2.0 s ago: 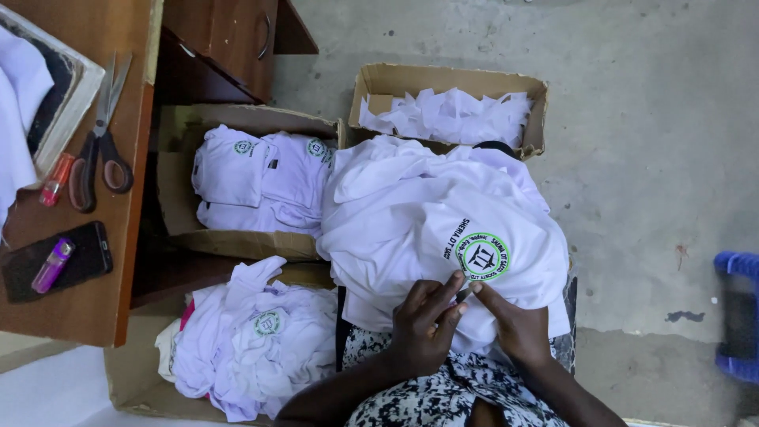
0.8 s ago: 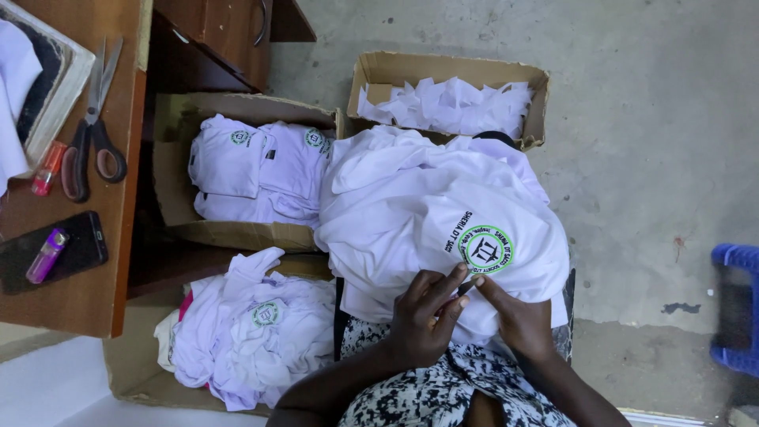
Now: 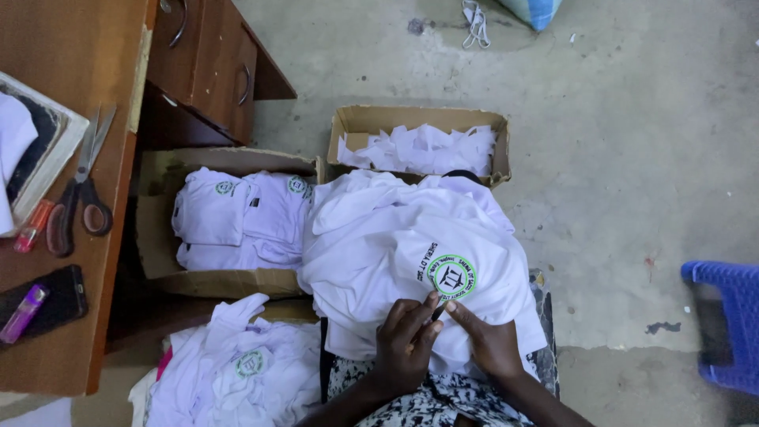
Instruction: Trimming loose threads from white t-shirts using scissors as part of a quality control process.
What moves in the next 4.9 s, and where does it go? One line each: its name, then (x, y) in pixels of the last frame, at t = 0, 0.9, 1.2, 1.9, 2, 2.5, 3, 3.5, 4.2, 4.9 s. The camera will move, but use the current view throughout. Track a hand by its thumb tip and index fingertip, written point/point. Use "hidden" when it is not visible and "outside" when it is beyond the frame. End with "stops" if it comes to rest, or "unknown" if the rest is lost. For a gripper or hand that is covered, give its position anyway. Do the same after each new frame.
pink thread snips: (434, 316) (431, 311) (432, 311) (434, 314) (434, 313) (431, 311) (430, 309) (425, 303) stops
left hand: (437, 324)/(438, 292) (434, 315)/(431, 291) (437, 317)/(431, 290) (437, 322)/(435, 291) (437, 322)/(435, 291) (436, 317)/(434, 292) (435, 314)/(433, 290) (418, 321)/(439, 299) (437, 324)/(446, 300) (434, 322)/(445, 299)
right hand: (453, 310)/(454, 295) (455, 308)/(458, 292) (455, 307)/(459, 291) (456, 309)/(460, 294) (457, 310)/(460, 296) (456, 308)/(459, 296) (456, 309)/(460, 297) (470, 331)/(483, 285) stops

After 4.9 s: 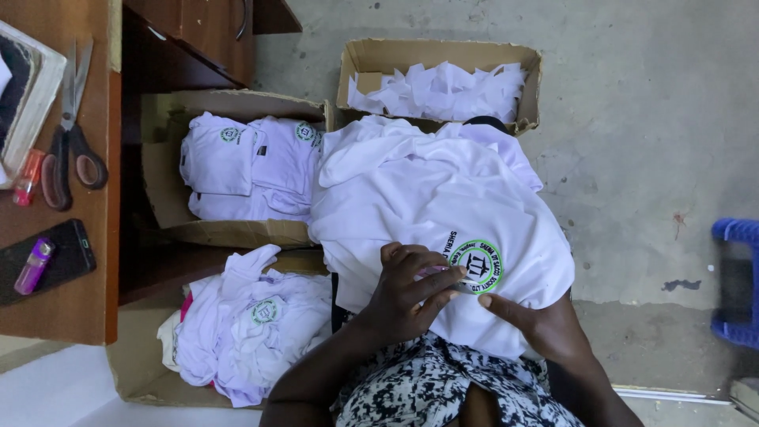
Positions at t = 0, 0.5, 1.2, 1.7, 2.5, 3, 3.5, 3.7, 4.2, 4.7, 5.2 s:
pink thread snips: (444, 274) (446, 277) (438, 271) (443, 275) (413, 256) (421, 267) (425, 268) (427, 267) (426, 268) (426, 272) (436, 275)
left hand: (450, 294)/(464, 272) (454, 286)/(461, 276) (451, 286)/(462, 277) (451, 288)/(462, 276) (430, 269)/(434, 247) (439, 283)/(440, 257) (444, 285)/(444, 261) (440, 277)/(442, 266) (442, 279)/(441, 263) (443, 279)/(445, 268) (446, 289)/(447, 265)
right hand: (486, 306)/(506, 256) (483, 305)/(502, 256) (483, 306)/(496, 260) (484, 308)/(500, 259) (527, 291)/(496, 288) (492, 305)/(491, 290) (492, 304)/(487, 294) (489, 306)/(486, 297) (493, 302)/(479, 293) (486, 301)/(492, 272) (485, 293)/(485, 283)

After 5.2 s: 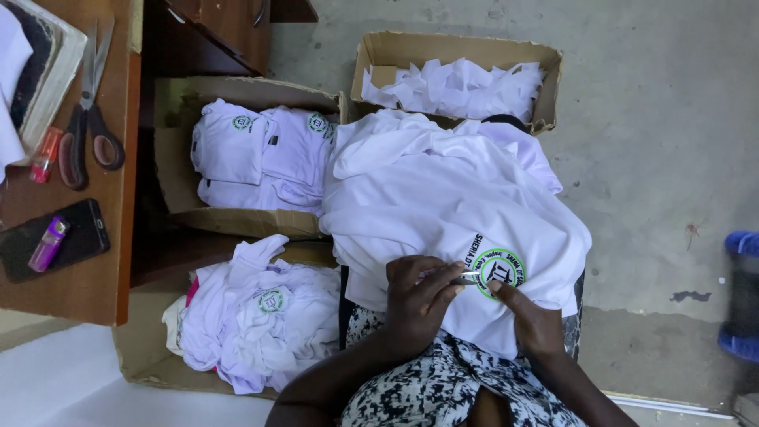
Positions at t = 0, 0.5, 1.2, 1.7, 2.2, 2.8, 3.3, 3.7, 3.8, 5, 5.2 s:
pink thread snips: (449, 274) (442, 270) (447, 271) (439, 270) (441, 270) (433, 268) (439, 267) stops
right hand: (497, 293)/(497, 283) (501, 296)/(493, 279) (498, 300)/(491, 282) (491, 293)/(491, 279) (493, 297)/(492, 286) (500, 306)/(498, 292) (499, 308)/(496, 289) (498, 309)/(497, 287) (499, 311)/(499, 285) (492, 302)/(499, 287) (492, 302)/(499, 288)

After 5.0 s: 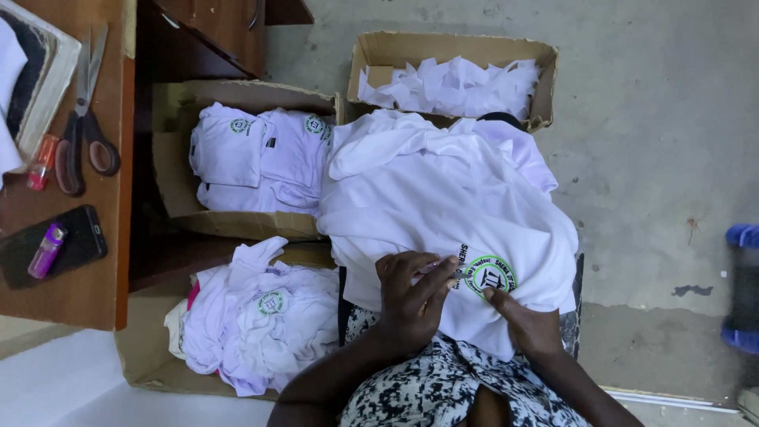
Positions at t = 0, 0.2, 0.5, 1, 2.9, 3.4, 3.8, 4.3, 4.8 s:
white t-shirt with green logo: (458, 237) (458, 238) (457, 238) (456, 240) (453, 249) (418, 240) (425, 240) (433, 239) (452, 237)
pink thread snips: (435, 268) (437, 268) (444, 269) (437, 266) hidden hidden (93, 201) (84, 207) (77, 235)
purple lighter: (47, 250) (47, 250) (47, 250) (47, 250) (47, 250) (47, 250) (47, 250) (47, 250) (65, 242)
left hand: (449, 283)/(457, 259) (450, 284)/(458, 259) (454, 278)/(459, 261) (451, 274)/(456, 260) (427, 249)/(415, 209) (350, 239)/(328, 210) (125, 208)/(96, 198) (107, 226)/(97, 215) (110, 251)/(81, 235)
right hand: (491, 298)/(498, 283) (491, 298)/(499, 284) (489, 299)/(493, 284) (489, 302)/(494, 281) (551, 282)/(527, 294) unknown

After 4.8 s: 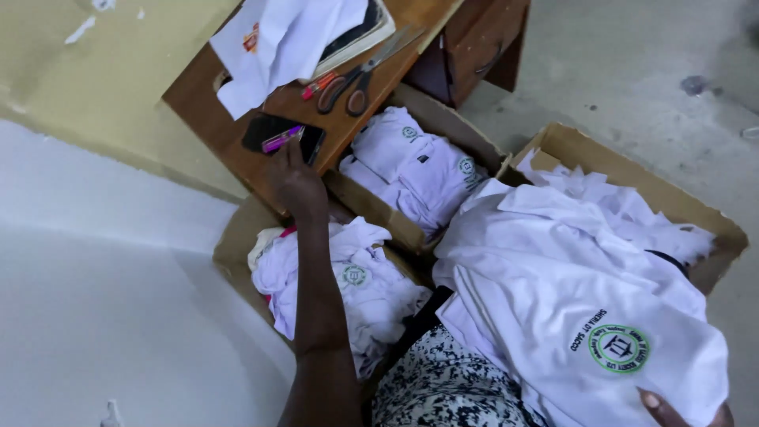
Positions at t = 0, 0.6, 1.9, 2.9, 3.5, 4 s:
white t-shirt with green logo: (581, 302) (554, 300) (569, 304) (551, 304) (550, 291) (546, 298)
pink thread snips: (296, 140) (270, 166) stops
large dark-handled scissors: (365, 71) (365, 71) (365, 71) (365, 71) (337, 78) (378, 104)
purple lighter: (281, 140) (262, 150) stops
left hand: (300, 164)/(295, 141) (539, 354)/(550, 314) (520, 245)/(522, 237) (493, 299)/(497, 292) (330, 110)/(311, 107) (355, 142)/(346, 142)
right hand: (581, 353)/(602, 329) (500, 389)/(504, 366) (695, 322)/(681, 312) (564, 354)/(558, 338) (551, 370)/(547, 346) (649, 366)/(643, 349)

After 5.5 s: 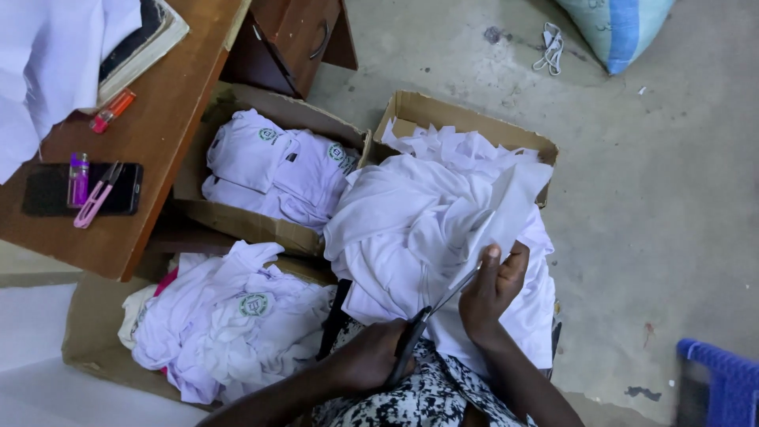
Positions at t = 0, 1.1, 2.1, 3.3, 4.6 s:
white t-shirt with green logo: (433, 249) (420, 245) (450, 257) (437, 261) (442, 258)
large dark-handled scissors: (427, 314) (453, 302) (400, 319) (428, 325) (421, 317)
left hand: (410, 366)/(401, 354) (439, 347)/(428, 333) (345, 320)/(348, 297) (388, 357)/(387, 345) (369, 331)/(370, 314)
right hand: (496, 251)/(492, 246) (482, 309)/(483, 302) (503, 324)/(497, 303) (508, 338)/(502, 326) (504, 367)/(501, 349)

